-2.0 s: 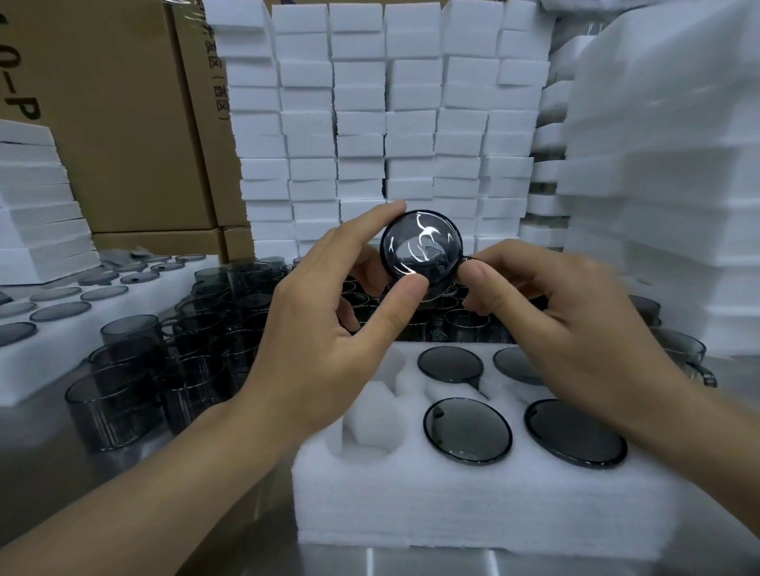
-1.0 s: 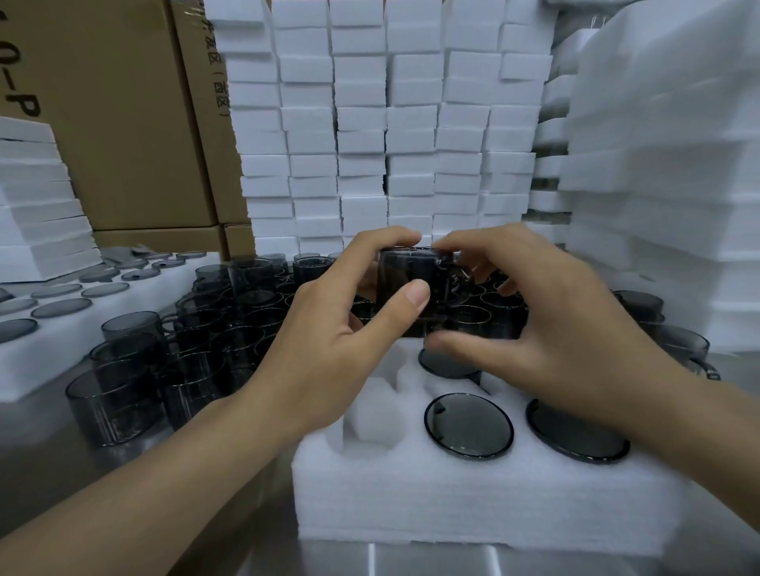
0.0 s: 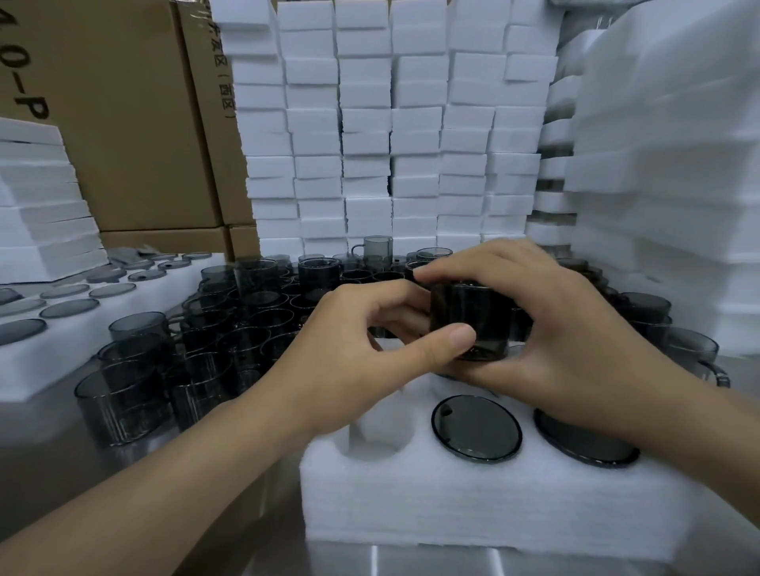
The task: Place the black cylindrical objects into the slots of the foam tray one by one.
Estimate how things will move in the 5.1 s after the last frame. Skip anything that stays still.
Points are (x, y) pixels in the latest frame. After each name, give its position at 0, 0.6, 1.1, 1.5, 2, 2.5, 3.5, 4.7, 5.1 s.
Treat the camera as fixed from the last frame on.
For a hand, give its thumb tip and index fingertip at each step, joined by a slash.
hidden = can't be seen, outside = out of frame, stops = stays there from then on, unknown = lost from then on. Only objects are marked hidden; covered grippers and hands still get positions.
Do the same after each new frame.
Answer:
smoky black glass cup: (470, 319) (440, 313) (377, 335) (381, 335) (382, 344) (385, 360) (385, 358) (388, 335) (388, 335)
white foam tray with cups: (493, 457) (493, 457) (493, 457) (493, 457) (493, 457) (493, 457) (493, 457) (483, 414) (479, 393)
left hand: (459, 327)/(455, 318) (460, 338)/(452, 302) (376, 369)/(405, 316) (378, 366)/(410, 312) (398, 348)/(425, 327) (412, 326)/(435, 300) (427, 349)/(437, 334) (340, 290)/(356, 298) (369, 312)/(379, 314)
right hand: (437, 363)/(418, 279) (433, 359)/(431, 291) (437, 352)/(410, 289) (433, 352)/(411, 298) (435, 355)/(413, 309) (509, 264)/(502, 269) (555, 290)/(558, 300) (476, 360)/(461, 333) (473, 333)/(489, 317)

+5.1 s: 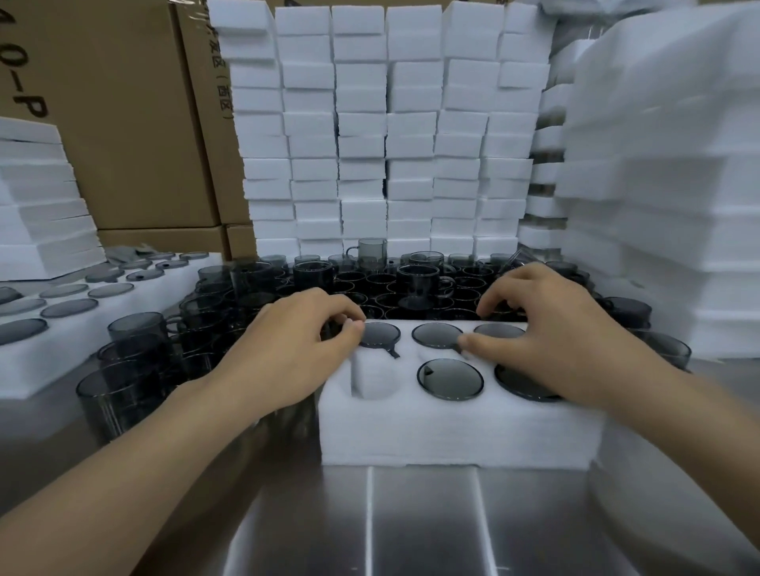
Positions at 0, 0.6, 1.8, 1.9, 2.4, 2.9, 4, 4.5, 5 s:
smoky black glass cup: hidden hidden (448, 243) (447, 250) (443, 252) (474, 256) (451, 248) (462, 248) (502, 262)
left hand: (359, 316)/(370, 317) (359, 319)/(374, 319) (450, 283)/(426, 195) (441, 285)/(433, 205) (448, 289)/(434, 213) (490, 300)/(453, 187) (471, 284)/(441, 207) (467, 298)/(458, 204) (467, 325)/(476, 204)
right hand: (458, 338)/(474, 322) (472, 313)/(484, 331) (468, 282)/(486, 255) (464, 286)/(477, 262) (477, 279)/(480, 274) (499, 247)/(509, 306) (482, 263)/(470, 287) (454, 289)/(469, 247) (461, 295)/(489, 245)

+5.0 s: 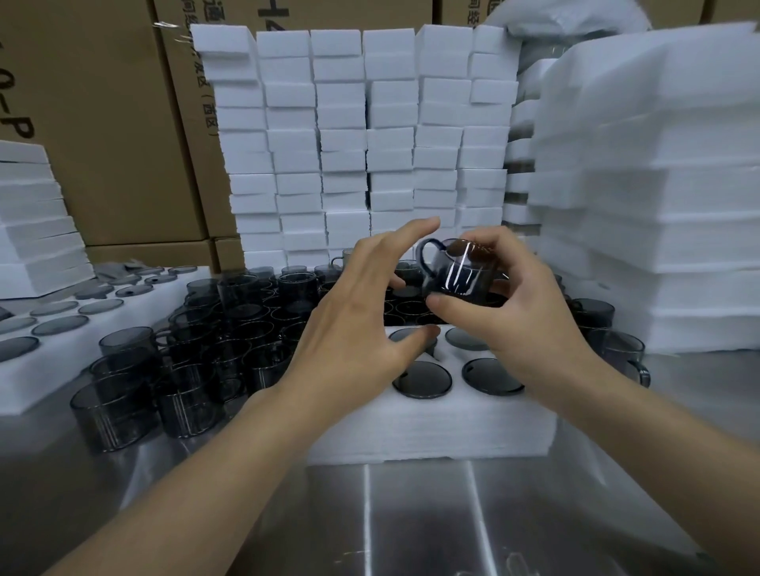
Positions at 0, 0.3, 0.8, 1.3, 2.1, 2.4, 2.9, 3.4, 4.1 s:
smoky black glass cup: (463, 271) (447, 284) (418, 268) (439, 282) (444, 278) (435, 293) (433, 292) (406, 309) (371, 359)
left hand: (436, 329)/(435, 220) (420, 322)/(434, 240) (436, 299)/(408, 238) (419, 315)/(418, 250) (426, 315)/(425, 244) (428, 299)/(423, 263) (375, 259)/(412, 273) (377, 285)/(392, 274) (331, 242)/(393, 286)
right hand: (429, 302)/(452, 256) (421, 320)/(425, 261) (428, 303)/(437, 241) (423, 317)/(431, 252) (422, 315)/(431, 256) (415, 330)/(415, 269) (412, 329)/(419, 283) (398, 326)/(398, 305) (347, 393)/(346, 309)

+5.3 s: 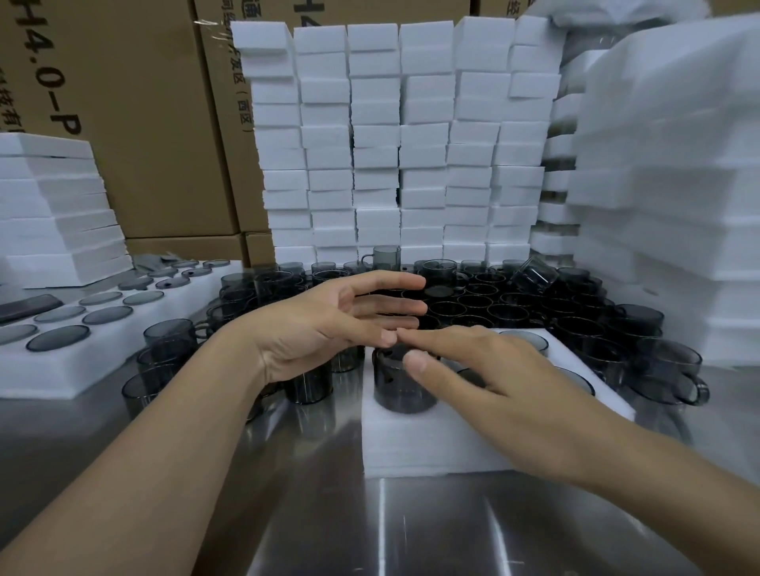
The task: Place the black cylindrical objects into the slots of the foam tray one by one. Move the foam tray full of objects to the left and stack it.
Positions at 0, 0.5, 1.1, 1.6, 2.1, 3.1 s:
smoky black glass cup: (400, 345) (400, 345) (400, 345) (400, 345) (423, 266) outside
smoky black glass cup: (405, 378) (405, 392) (410, 386) (410, 386) (420, 308) (35, 211)
white foam tray with cups: (487, 406) (487, 406) (487, 406) (499, 396) (514, 327) (83, 207)
left hand: (393, 346)/(424, 290) (397, 373)/(434, 325) (403, 306)/(387, 303) (425, 322)/(396, 300) (408, 262)/(424, 272) (25, 189)/(42, 201)
right hand: (410, 359)/(381, 333) (406, 398)/(385, 364) (520, 299)/(545, 320) (505, 321)/(524, 316) (561, 271)/(559, 284) (457, 346)/(451, 343)

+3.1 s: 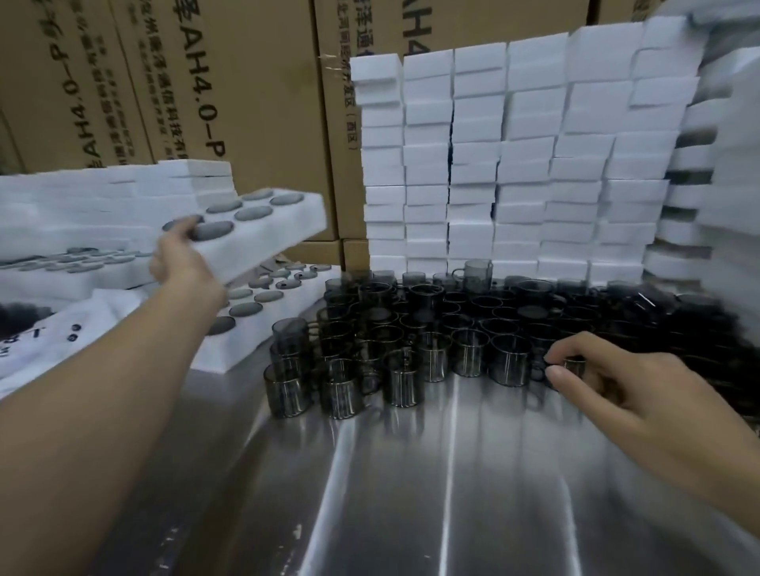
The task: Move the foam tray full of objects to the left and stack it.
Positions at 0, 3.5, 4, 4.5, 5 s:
smoky black glass cup: (183, 223) (258, 254) stops
smoky black glass cup: (211, 230) (283, 257) stops
white foam tray with cups: (247, 232) hidden (287, 263) stops

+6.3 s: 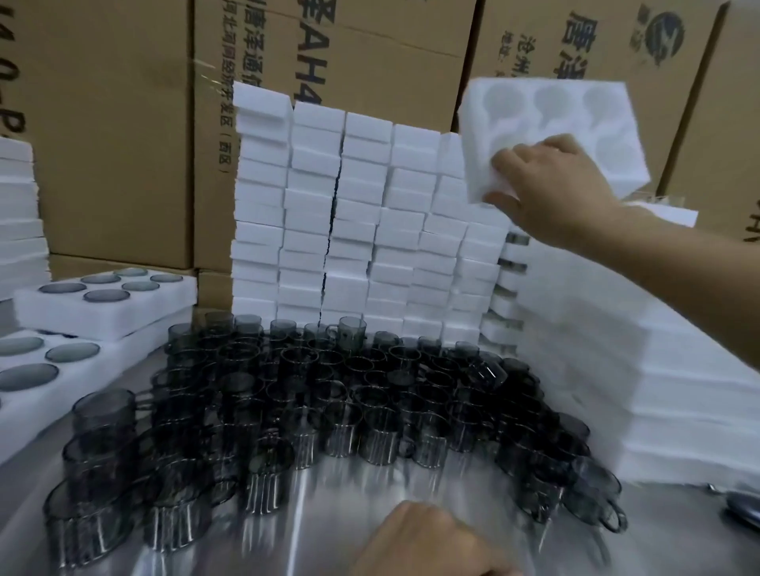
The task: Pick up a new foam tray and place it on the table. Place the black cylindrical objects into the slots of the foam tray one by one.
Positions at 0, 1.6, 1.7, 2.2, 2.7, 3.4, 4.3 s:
smoky black glass cup: (540, 493) (540, 493) (540, 493) (537, 495) (414, 437) (430, 391) (423, 408)

